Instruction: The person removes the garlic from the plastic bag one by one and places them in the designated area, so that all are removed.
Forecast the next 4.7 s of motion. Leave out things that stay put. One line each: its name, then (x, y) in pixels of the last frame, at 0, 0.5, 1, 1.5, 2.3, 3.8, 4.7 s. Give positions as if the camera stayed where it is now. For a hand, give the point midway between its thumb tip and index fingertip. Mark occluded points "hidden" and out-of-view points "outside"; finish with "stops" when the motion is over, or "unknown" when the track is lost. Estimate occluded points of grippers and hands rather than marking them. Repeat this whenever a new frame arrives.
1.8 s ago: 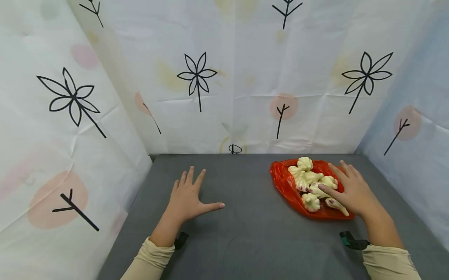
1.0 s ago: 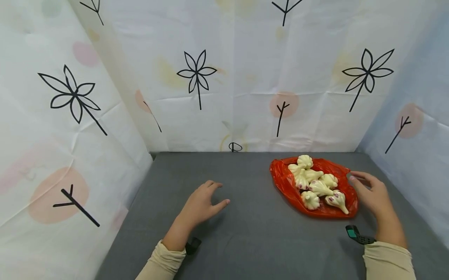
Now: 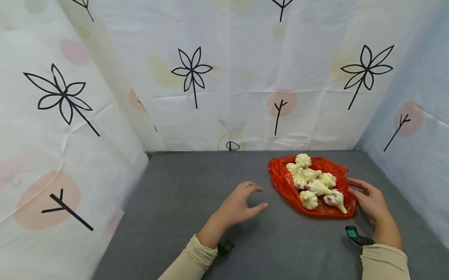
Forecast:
white garlic bulb: (309, 200) (309, 200) (309, 200) (310, 200) (311, 200) (263, 188) (236, 185)
left hand: (265, 200) (291, 203) (304, 201) (307, 201) (308, 199) (260, 184) (232, 179)

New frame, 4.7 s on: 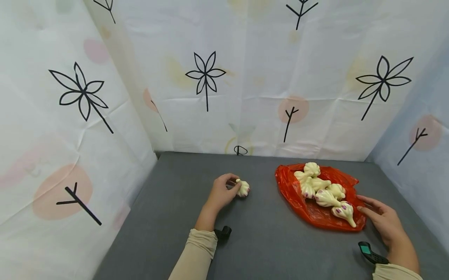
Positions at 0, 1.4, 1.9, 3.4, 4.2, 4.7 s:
left hand: (240, 183) (239, 184) (249, 179) (308, 177) (310, 186) (309, 189)

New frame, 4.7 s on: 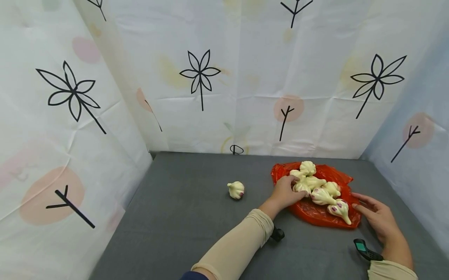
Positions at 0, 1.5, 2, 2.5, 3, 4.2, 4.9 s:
white garlic bulb: (302, 187) (299, 174) (278, 165) (247, 160) (227, 165) (217, 180) (218, 184)
left hand: (304, 188) (299, 175) (275, 165) (244, 162) (224, 167) (214, 182) (215, 185)

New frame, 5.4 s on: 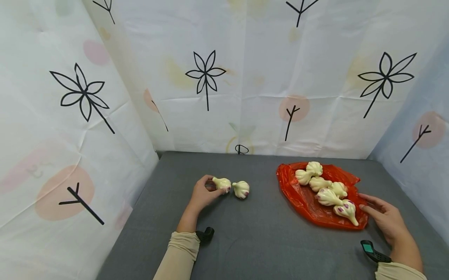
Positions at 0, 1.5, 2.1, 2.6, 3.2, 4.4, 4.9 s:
left hand: (220, 185) (216, 169) (249, 166) (287, 179) (312, 190) (331, 197) (330, 197)

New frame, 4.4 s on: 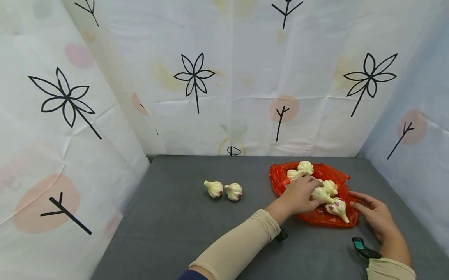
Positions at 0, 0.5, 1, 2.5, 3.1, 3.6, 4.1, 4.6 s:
white garlic bulb: (320, 195) (321, 196) (321, 197) (319, 197) (320, 194) (312, 186) (292, 184) (274, 187)
left hand: (323, 195) (321, 196) (322, 199) (321, 200) (321, 198) (316, 187) (293, 182) (274, 185)

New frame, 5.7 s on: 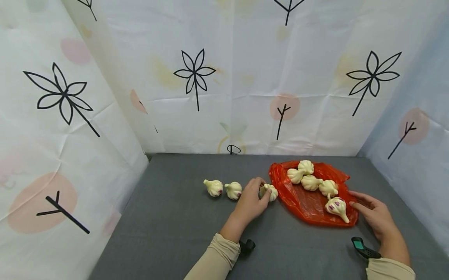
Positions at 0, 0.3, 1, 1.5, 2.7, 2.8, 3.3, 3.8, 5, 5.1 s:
left hand: (269, 190) (268, 191) (265, 191) (263, 191) (261, 188) (260, 188) (259, 188) (260, 187) (292, 180) (295, 178)

